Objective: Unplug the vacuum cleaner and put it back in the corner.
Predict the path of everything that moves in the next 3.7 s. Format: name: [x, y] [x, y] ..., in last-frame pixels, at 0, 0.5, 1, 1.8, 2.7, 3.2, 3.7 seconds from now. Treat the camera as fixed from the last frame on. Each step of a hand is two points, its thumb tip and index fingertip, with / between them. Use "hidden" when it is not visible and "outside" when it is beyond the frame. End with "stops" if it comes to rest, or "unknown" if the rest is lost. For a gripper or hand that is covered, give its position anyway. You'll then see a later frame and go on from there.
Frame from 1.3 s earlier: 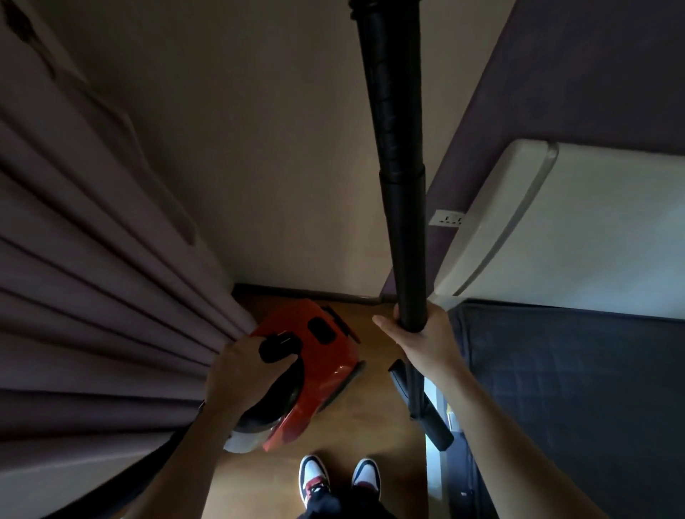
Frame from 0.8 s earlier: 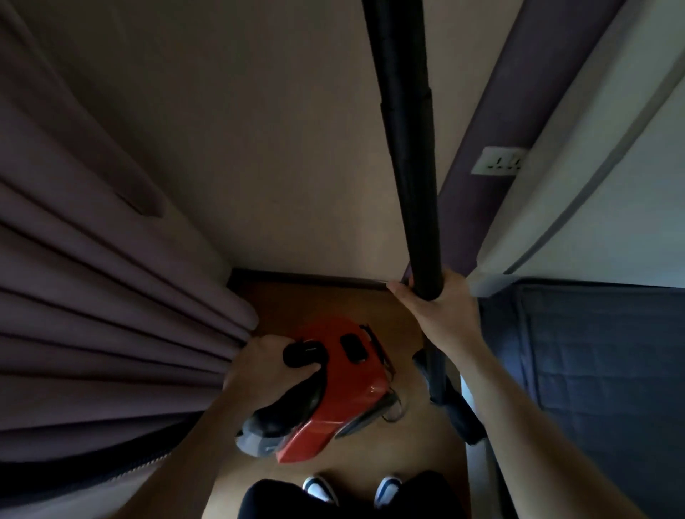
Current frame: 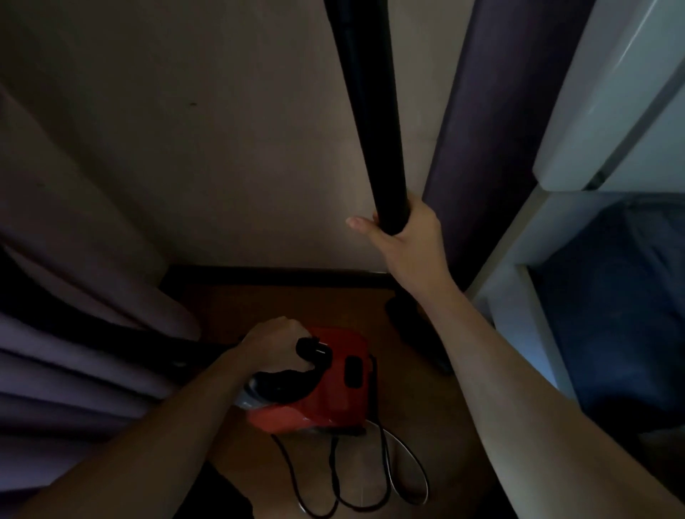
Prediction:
red canister vacuum cleaner: [312, 383] [321, 379] [318, 380] [313, 393] [296, 394] [302, 387] [304, 370]
black vacuum wand with floor nozzle: [385, 182] [312, 204] [312, 191] [310, 177] [305, 155] [324, 166] [330, 161]
left hand: [309, 367]/[291, 363] [314, 367]/[304, 349] [283, 357]/[248, 332] [307, 331]/[300, 336] [306, 350]/[305, 352] [313, 335]/[310, 340] [318, 325]/[317, 328]
right hand: [348, 219]/[376, 221] [327, 271]/[336, 257] [317, 239]/[335, 235] [309, 240]/[325, 229] [319, 247]/[328, 234] [302, 213]/[310, 206] [306, 211]/[319, 214]

